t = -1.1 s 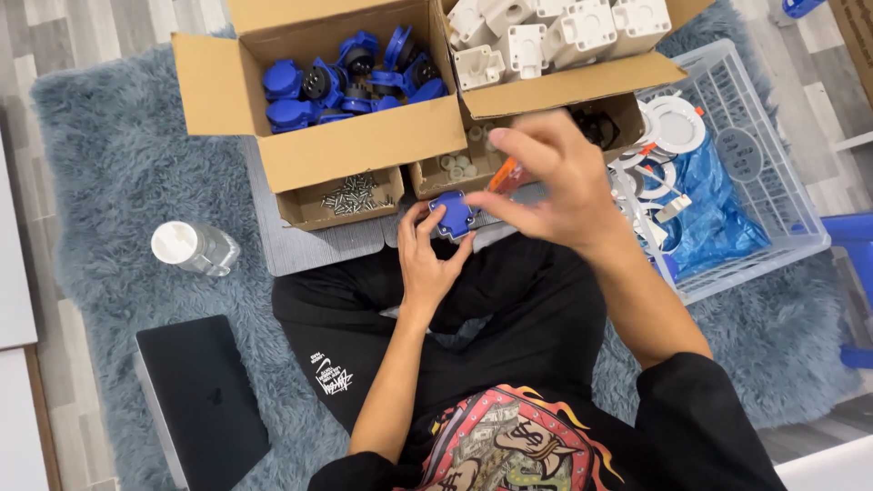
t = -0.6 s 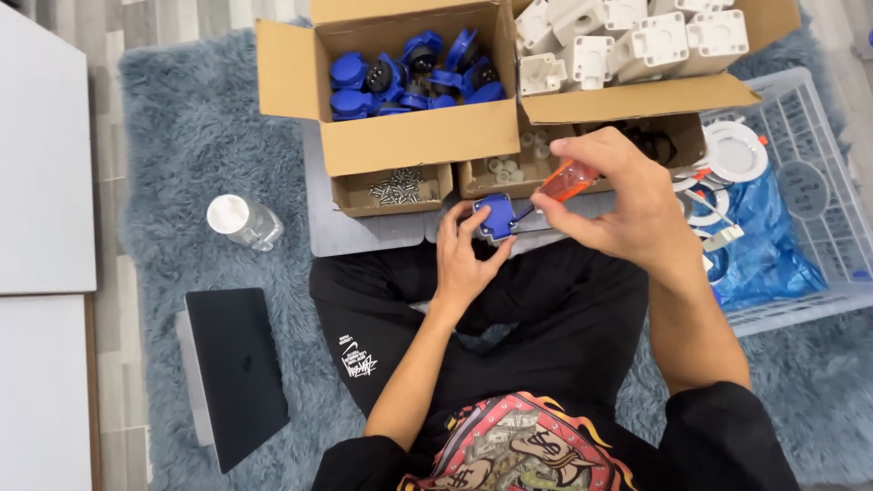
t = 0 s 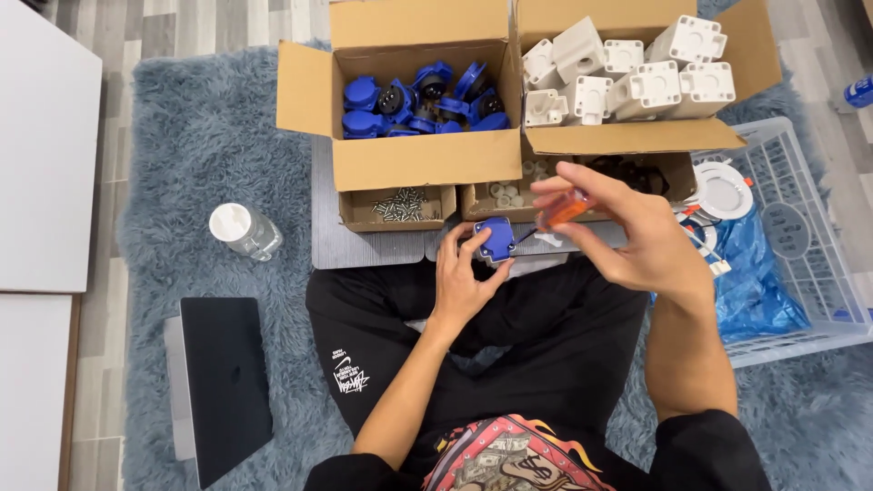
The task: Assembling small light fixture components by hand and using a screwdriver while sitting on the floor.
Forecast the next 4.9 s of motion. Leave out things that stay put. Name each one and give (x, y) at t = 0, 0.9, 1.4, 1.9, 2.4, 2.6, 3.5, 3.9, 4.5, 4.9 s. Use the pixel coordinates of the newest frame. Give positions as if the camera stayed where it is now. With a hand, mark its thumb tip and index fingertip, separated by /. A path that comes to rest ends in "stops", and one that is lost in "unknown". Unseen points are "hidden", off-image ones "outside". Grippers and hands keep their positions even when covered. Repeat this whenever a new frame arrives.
blue and white socket assembly: (494, 240) (494, 240) (494, 241) (496, 243) (495, 241) (496, 240) (486, 286) (495, 291) (496, 298) (511, 317)
orange-handled screwdriver: (555, 214) (554, 224) (570, 210) (550, 223) (579, 219) (670, 259) (483, 387) stops
left hand: (509, 262)/(486, 230) (509, 263)/(486, 231) (509, 262)/(487, 233) (509, 264)/(486, 235) (509, 262)/(486, 232) (508, 262)/(486, 231) (489, 314)/(462, 261) (482, 307)/(487, 261) (488, 327)/(484, 282) (502, 338)/(502, 295)
right hand: (554, 226)/(554, 165) (559, 230)/(547, 176) (534, 190)/(569, 170) (559, 238)/(543, 215) (558, 199)/(581, 210) (649, 223)/(722, 233) (514, 373)/(515, 350) (511, 295)/(504, 265) (523, 317)/(513, 267) (505, 346)/(519, 296)

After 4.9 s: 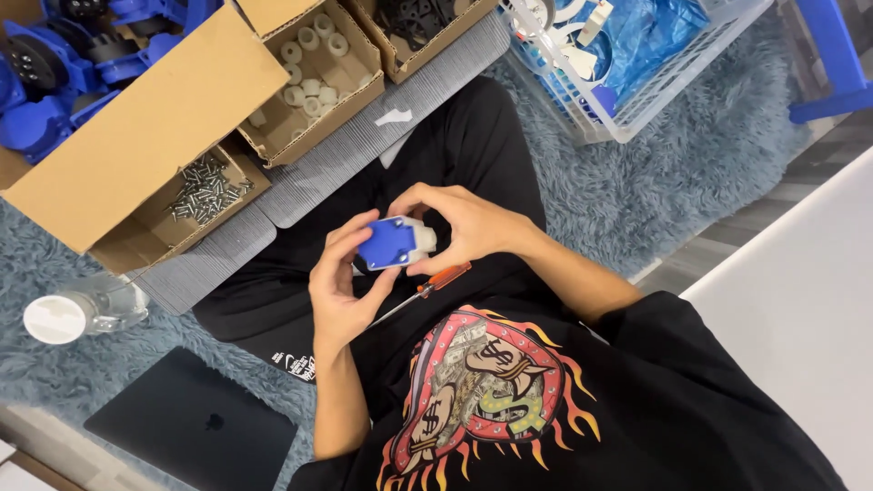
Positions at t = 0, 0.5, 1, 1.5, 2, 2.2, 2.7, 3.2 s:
blue and white socket assembly: (396, 243) (390, 237) (338, 239) (370, 238) (370, 252) (374, 249) (361, 259) (363, 264)
left hand: (401, 267)/(370, 228) (392, 261)/(353, 207) (362, 269)/(302, 225) (393, 282)/(319, 237) (376, 273)/(349, 226) (397, 289)/(353, 240) (362, 287)/(323, 231) (378, 285)/(340, 245)
right hand: (406, 277)/(390, 214) (389, 268)/(382, 211) (383, 265)/(366, 193) (377, 262)/(358, 197) (381, 290)/(352, 235) (393, 241)/(362, 190) (387, 276)/(355, 225) (385, 304)/(349, 224)

